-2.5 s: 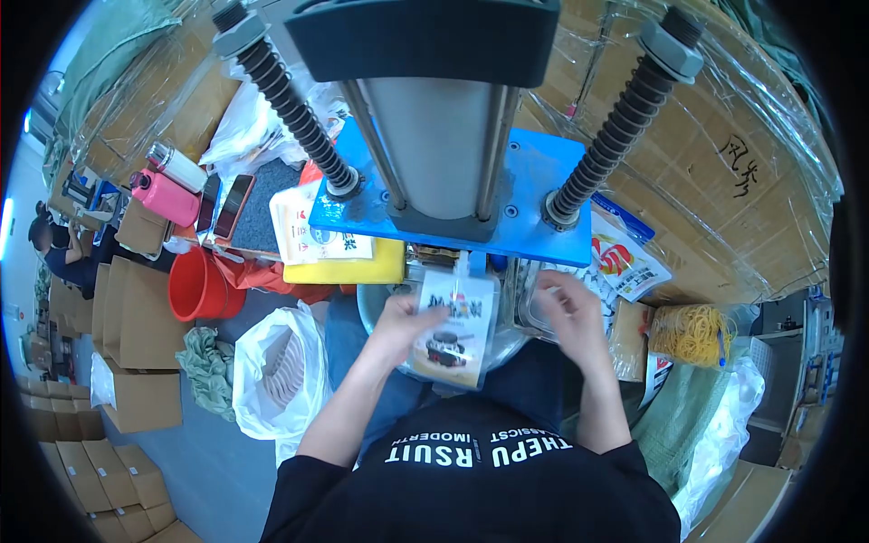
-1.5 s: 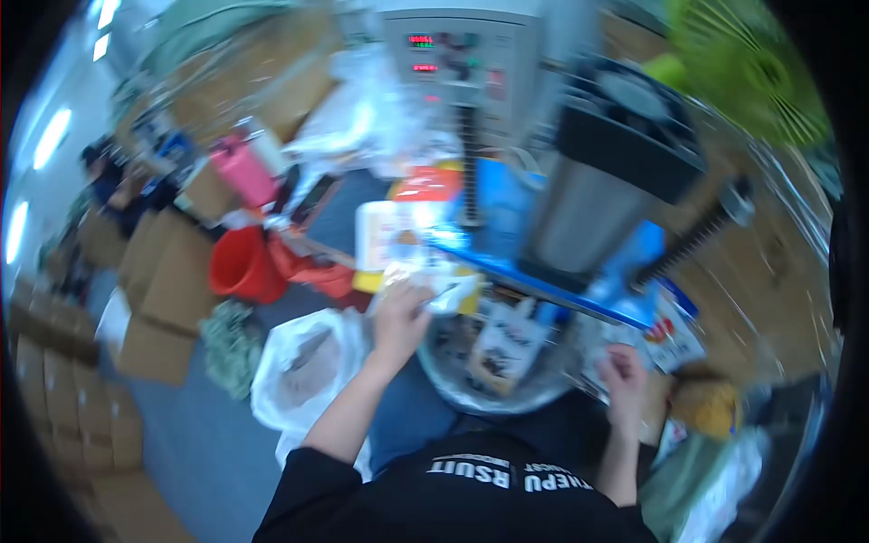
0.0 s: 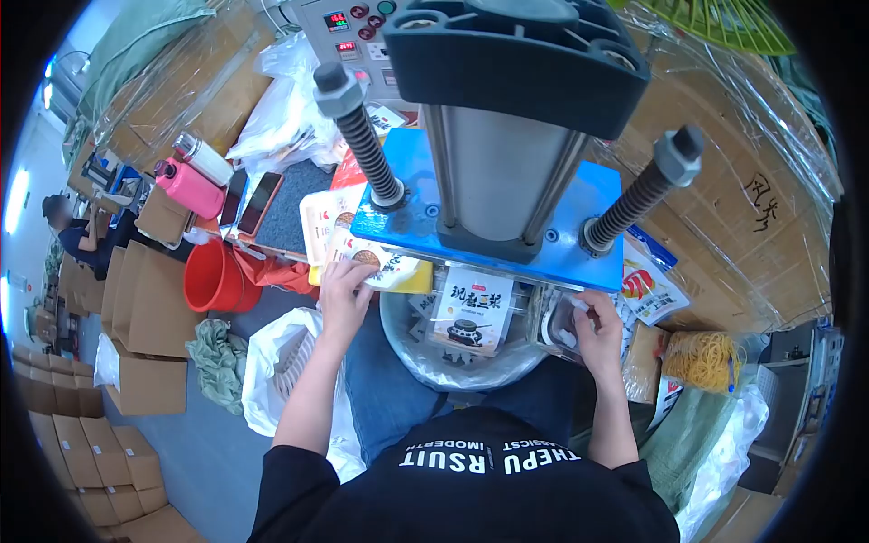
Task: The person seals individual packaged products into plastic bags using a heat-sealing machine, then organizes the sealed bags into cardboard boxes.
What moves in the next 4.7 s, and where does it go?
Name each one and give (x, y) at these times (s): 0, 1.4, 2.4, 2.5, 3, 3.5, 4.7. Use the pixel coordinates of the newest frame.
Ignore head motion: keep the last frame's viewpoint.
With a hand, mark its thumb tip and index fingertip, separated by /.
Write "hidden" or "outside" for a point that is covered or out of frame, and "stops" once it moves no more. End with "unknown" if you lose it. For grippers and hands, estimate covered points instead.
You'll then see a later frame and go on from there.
printed white pouch: (372, 262) (488, 363) (472, 313) (472, 313) hidden hidden hidden
printed white pouch: (330, 221) (330, 221) (330, 221) (341, 235) (460, 323) (475, 323) hidden
printed white pouch: hidden hidden hidden hidden (346, 231) (346, 231) (368, 258)
white plastic spout: (578, 303) (535, 332) hidden hidden hidden hidden hidden
white plastic spout: hidden hidden hidden (579, 311) (541, 329) (483, 270) hidden
left hand: (369, 287)/(372, 270) (481, 363)/(478, 358) (401, 274)/(391, 253) (384, 295)/(378, 263) (437, 337)/(442, 321) (463, 307)/(467, 301) (361, 274)/(369, 257)
right hand: (576, 312)/(575, 300) (535, 333)/(529, 314) (575, 317)/(578, 299) (577, 317)/(576, 300) (541, 335)/(541, 313) (568, 319)/(569, 299) (597, 306)/(597, 296)

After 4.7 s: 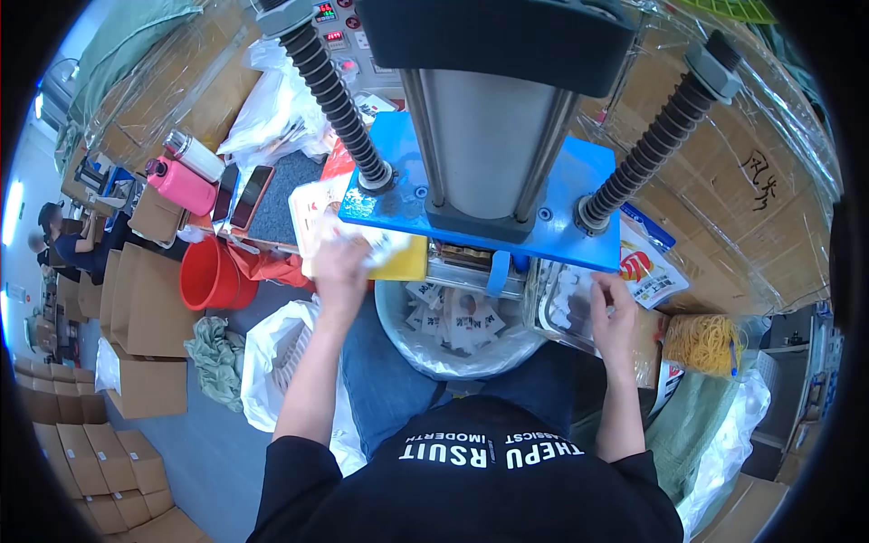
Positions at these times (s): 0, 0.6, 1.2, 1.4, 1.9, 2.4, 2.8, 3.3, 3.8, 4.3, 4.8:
printed white pouch: (360, 246) (490, 352) (483, 338) (497, 351) (496, 343) (486, 350) (482, 298) (466, 303) hidden hidden hidden
printed white pouch: (312, 208) (312, 208) (312, 208) (312, 208) (312, 208) (312, 208) (312, 208) (266, 254) (287, 247) (516, 342) (481, 298)
white plastic spout: hidden hidden (528, 331) (517, 330) (524, 305) (508, 311) hidden hidden hidden hidden hidden
left hand: (353, 262)/(361, 245) (468, 351)/(467, 341) (475, 348)/(466, 338) (483, 357)/(474, 349) (489, 348)/(475, 349) (480, 348)/(484, 340) (465, 288)/(464, 283) (386, 283)/(370, 248) (370, 266)/(366, 264) (473, 348)/(475, 338) (462, 273)/(466, 272)
right hand: (594, 289)/(594, 279) (518, 324)/(511, 318) (535, 320)/(529, 313) (524, 324)/(517, 317) (537, 304)/(532, 296) (533, 313)/(530, 280) (594, 310)/(592, 286) (592, 312)/(594, 293) (582, 306)/(579, 289) (511, 330)/(505, 312) (572, 307)/(570, 291)

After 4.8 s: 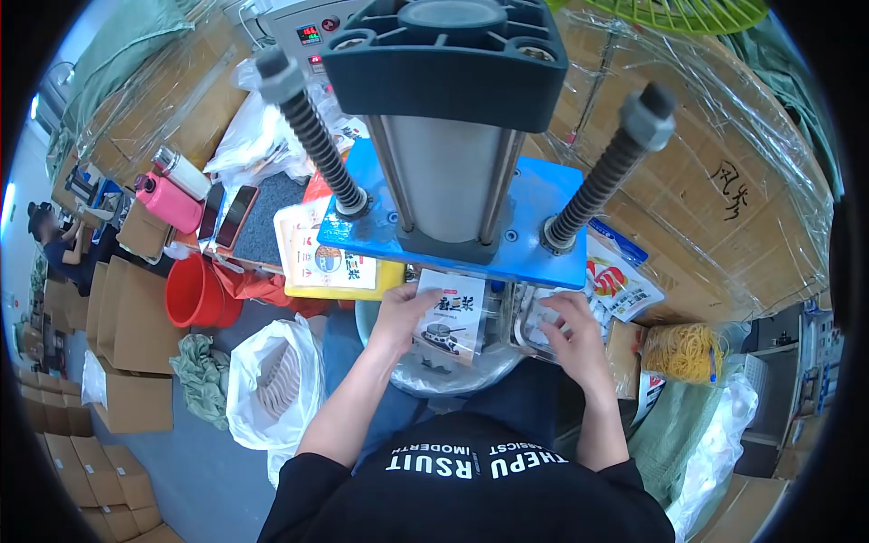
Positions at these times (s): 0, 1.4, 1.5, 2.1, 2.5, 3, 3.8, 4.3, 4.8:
printed white pouch: (326, 251) (449, 335) (450, 320) (446, 321) hidden hidden hidden hidden hidden
printed white pouch: hidden (316, 239) (316, 239) (324, 256) (387, 314) (457, 357) (446, 320) hidden hidden
printed white pouch: hidden hidden hidden hidden (318, 237) (318, 237) (335, 262) (423, 331) (447, 339)
white plastic spout: hidden hidden hidden hidden hidden hidden (574, 304) (497, 337) (455, 282)
left hand: (438, 293)/(442, 292) (439, 323)/(444, 320) (441, 303)/(445, 301) (358, 312)/(352, 285) (401, 331)/(399, 319) (446, 342)/(451, 341) (356, 310)/(356, 284) (420, 348)/(426, 333) (443, 320)/(447, 316)
right hand: (546, 323)/(543, 308) (524, 334)/(523, 307) (554, 340)/(554, 321) (556, 315)/(554, 305) (532, 335)/(529, 326) (523, 325)/(521, 304) (572, 309)/(572, 293) (504, 336)/(495, 319) (525, 323)/(523, 297)

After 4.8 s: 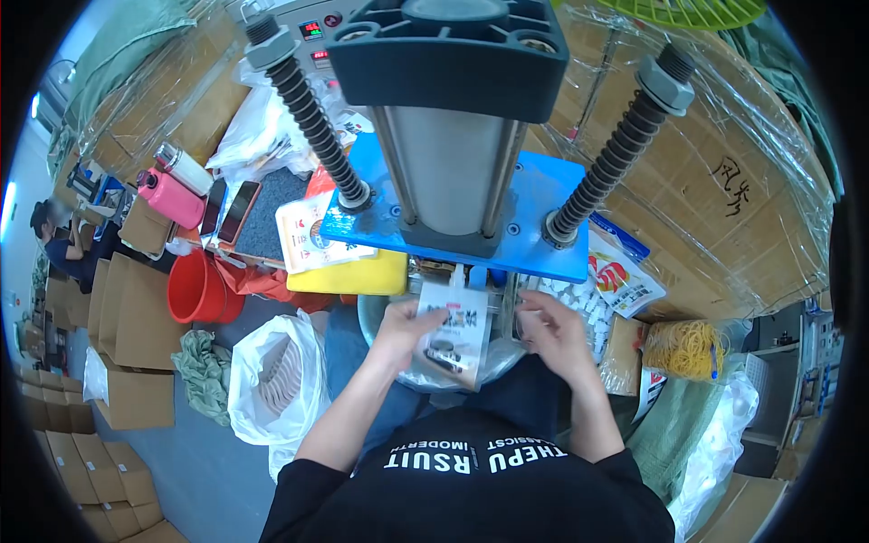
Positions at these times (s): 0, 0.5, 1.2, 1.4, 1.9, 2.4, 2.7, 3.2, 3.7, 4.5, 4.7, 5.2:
printed white pouch: (449, 334) (447, 315) hidden hidden hidden hidden hidden hidden hidden hidden hidden hidden
printed white pouch: (318, 236) (318, 236) (448, 347) (465, 364) (446, 317) (449, 308) hidden hidden hidden hidden hidden hidden
printed white pouch: hidden hidden (320, 238) (320, 238) (320, 238) (339, 272) (448, 344) (470, 349) (447, 331) (447, 321) (448, 320) (338, 373)
white plastic spout: hidden hidden hidden hidden (567, 315) (543, 311) (489, 329) (499, 324) hidden hidden hidden (325, 325)
left hand: (445, 314)/(449, 311) (373, 268)/(362, 247) (435, 358)/(441, 346) (455, 356)/(459, 353) (428, 293)/(425, 286) (352, 298)/(356, 283) (435, 352)/(435, 342) (463, 359)/(454, 357) (447, 312)/(450, 307) (447, 299)/(449, 293) (446, 301)/(450, 298) (333, 367)/(338, 362)
right hand: (526, 318)/(525, 292) (573, 301)/(571, 287) (494, 335)/(488, 315) (491, 334)/(493, 304) (565, 322)/(570, 308) (543, 310)/(543, 298) (488, 336)/(484, 316) (494, 328)/(497, 314) (542, 314)/(542, 287) (548, 307)/(550, 295) stops

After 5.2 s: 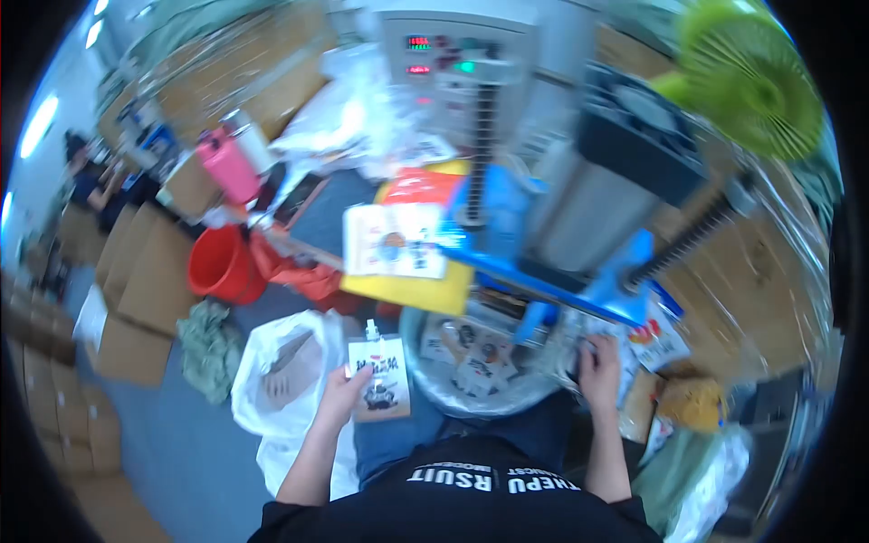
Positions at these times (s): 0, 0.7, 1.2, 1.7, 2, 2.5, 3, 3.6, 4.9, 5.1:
printed white pouch: (379, 379) hidden hidden hidden hidden (317, 172) (317, 172) (334, 187) (373, 194) (373, 194)
printed white pouch: (394, 242) (394, 242) (394, 242) (394, 242) (394, 242) (394, 242) (394, 242) (394, 242) (532, 375) (529, 397)
left hand: (372, 372)/(377, 368) (247, 235)/(243, 235) (330, 150)/(326, 153) (320, 152)/(310, 156) (322, 167)/(323, 173) (251, 188)/(252, 182) (458, 366)/(460, 353) (342, 217)/(342, 215) (486, 379)/(498, 366) (497, 385)/(499, 382)
right hand: (587, 349)/(591, 340) (582, 346)/(585, 339) (584, 352)/(591, 344) (584, 347)/(589, 338) (586, 348)/(592, 338) (585, 348)/(591, 339) (584, 350)/(591, 341) (582, 349)/(590, 341) (559, 370)/(552, 354) (545, 373)/(544, 347)

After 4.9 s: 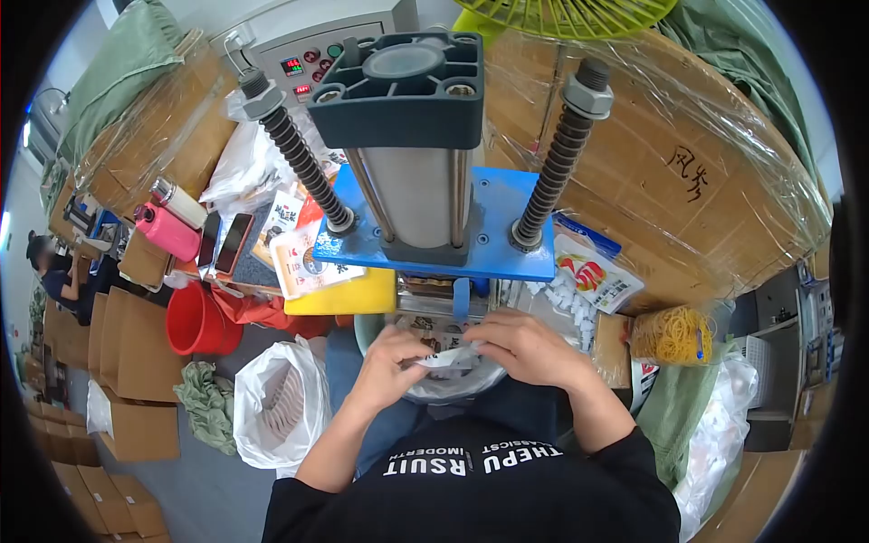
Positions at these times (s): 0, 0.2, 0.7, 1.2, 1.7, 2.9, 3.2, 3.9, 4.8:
printed white pouch: (444, 357) (451, 379) (435, 324) (434, 317) (434, 317) hidden hidden hidden hidden
printed white pouch: (315, 261) (315, 261) (315, 261) (339, 295) (436, 355) (435, 322) (435, 322) hidden hidden
printed white pouch: hidden hidden hidden (300, 257) (300, 257) (335, 295) (381, 319) (432, 330) (435, 322)
printed white pouch: hidden hidden hidden hidden hidden (302, 257) (302, 257) (302, 257) (360, 308)
white plastic spout: (474, 343) (470, 334) (459, 318) (448, 302) (438, 287) hidden hidden hidden hidden
white plastic spout: hidden hidden hidden (552, 298) (470, 347) (444, 296) (438, 285) hidden hidden
left hand: (423, 366)/(431, 352) (438, 370)/(442, 366) (425, 311)/(429, 307) (348, 327)/(347, 305) (419, 364)/(423, 353) (345, 326)/(344, 304) (370, 339)/(378, 323) (430, 310)/(433, 307) (373, 335)/(373, 319)
right hand: (484, 344)/(472, 328) (476, 349)/(467, 323) (538, 302)/(540, 283) (549, 307)/(549, 294) (485, 343)/(476, 332) (535, 313)/(531, 300) (505, 335)/(499, 320) (536, 314)/(535, 296) (501, 336)/(497, 318)

